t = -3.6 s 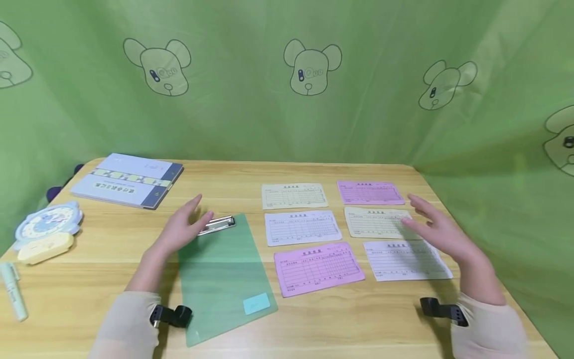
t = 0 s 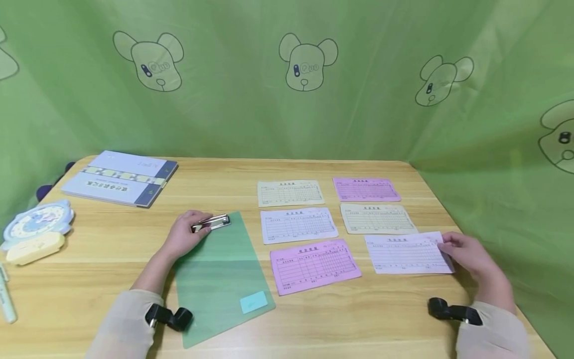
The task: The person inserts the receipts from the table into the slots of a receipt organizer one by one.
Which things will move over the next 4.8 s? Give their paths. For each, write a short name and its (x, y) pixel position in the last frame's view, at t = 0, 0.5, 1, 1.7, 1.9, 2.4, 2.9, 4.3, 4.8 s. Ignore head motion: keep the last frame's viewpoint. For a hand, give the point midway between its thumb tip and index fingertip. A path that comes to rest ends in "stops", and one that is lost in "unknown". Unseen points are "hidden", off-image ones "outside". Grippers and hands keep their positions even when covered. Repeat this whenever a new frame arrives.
white receipt: (409, 253) (398, 235) (389, 219) (328, 203) (311, 202) (273, 205) (251, 226) (213, 251) (215, 249)

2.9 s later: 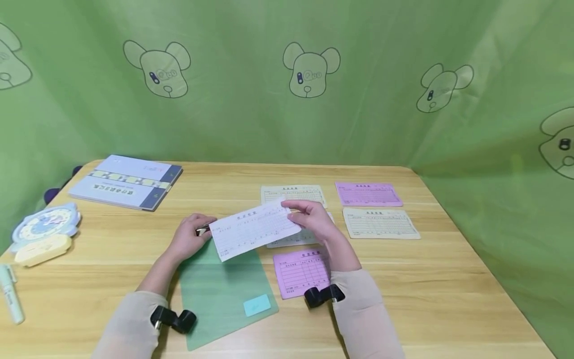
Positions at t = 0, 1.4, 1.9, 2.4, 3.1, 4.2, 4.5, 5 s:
white receipt: (255, 229) (217, 253) (218, 252) (218, 251) (216, 250) (215, 243) stops
right hand: (299, 209) (261, 236) (260, 234) unknown

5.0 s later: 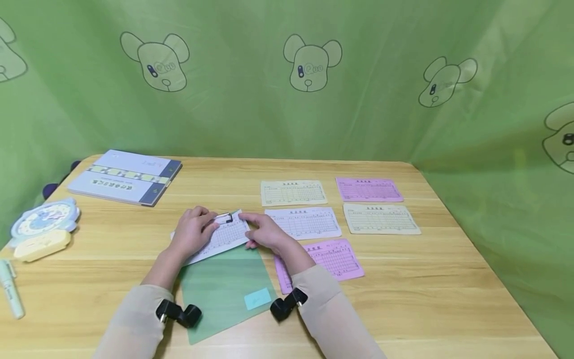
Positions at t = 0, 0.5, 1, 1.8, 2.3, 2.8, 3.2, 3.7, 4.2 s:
right hand: (257, 224) (273, 216) (330, 221) (360, 243) (357, 248) (360, 250) (361, 248) stops

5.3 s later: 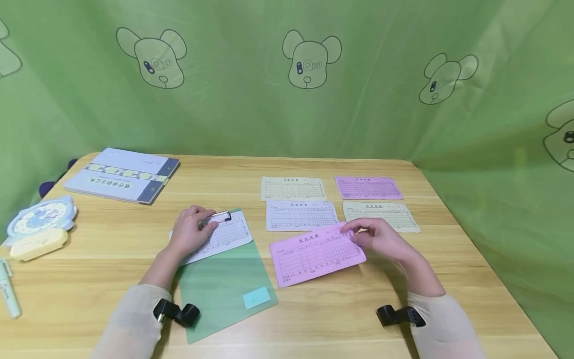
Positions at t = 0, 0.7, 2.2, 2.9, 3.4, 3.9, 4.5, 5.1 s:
pink receipt: (317, 254) (292, 238) (219, 251) (214, 246) (214, 245) (213, 244) (211, 242) (210, 238)
right hand: (361, 234) (339, 220) (269, 237) (262, 236) (262, 236) (260, 235) (258, 233) (256, 229)

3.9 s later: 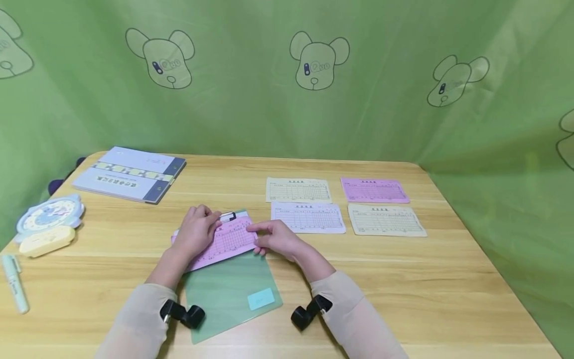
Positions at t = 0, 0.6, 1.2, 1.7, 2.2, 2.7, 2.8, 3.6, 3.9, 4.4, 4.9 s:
right hand: (265, 236) (263, 234) (261, 230) (261, 229) (269, 226) (328, 205) (343, 202) (426, 200) (427, 207) (421, 213) (421, 215)

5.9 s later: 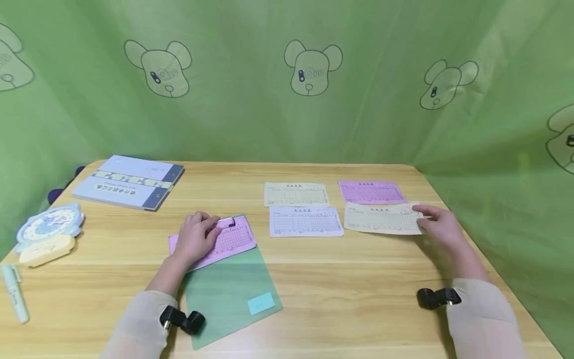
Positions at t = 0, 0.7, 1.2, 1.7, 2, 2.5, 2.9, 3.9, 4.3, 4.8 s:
pale yellow receipt: (383, 218) (383, 198) (376, 180) (323, 187) (302, 197) (272, 231) (252, 248) (220, 251) stops
right hand: (427, 213) (435, 193) (424, 175) (372, 181) (349, 188) (316, 209) (297, 222) (267, 235) stops

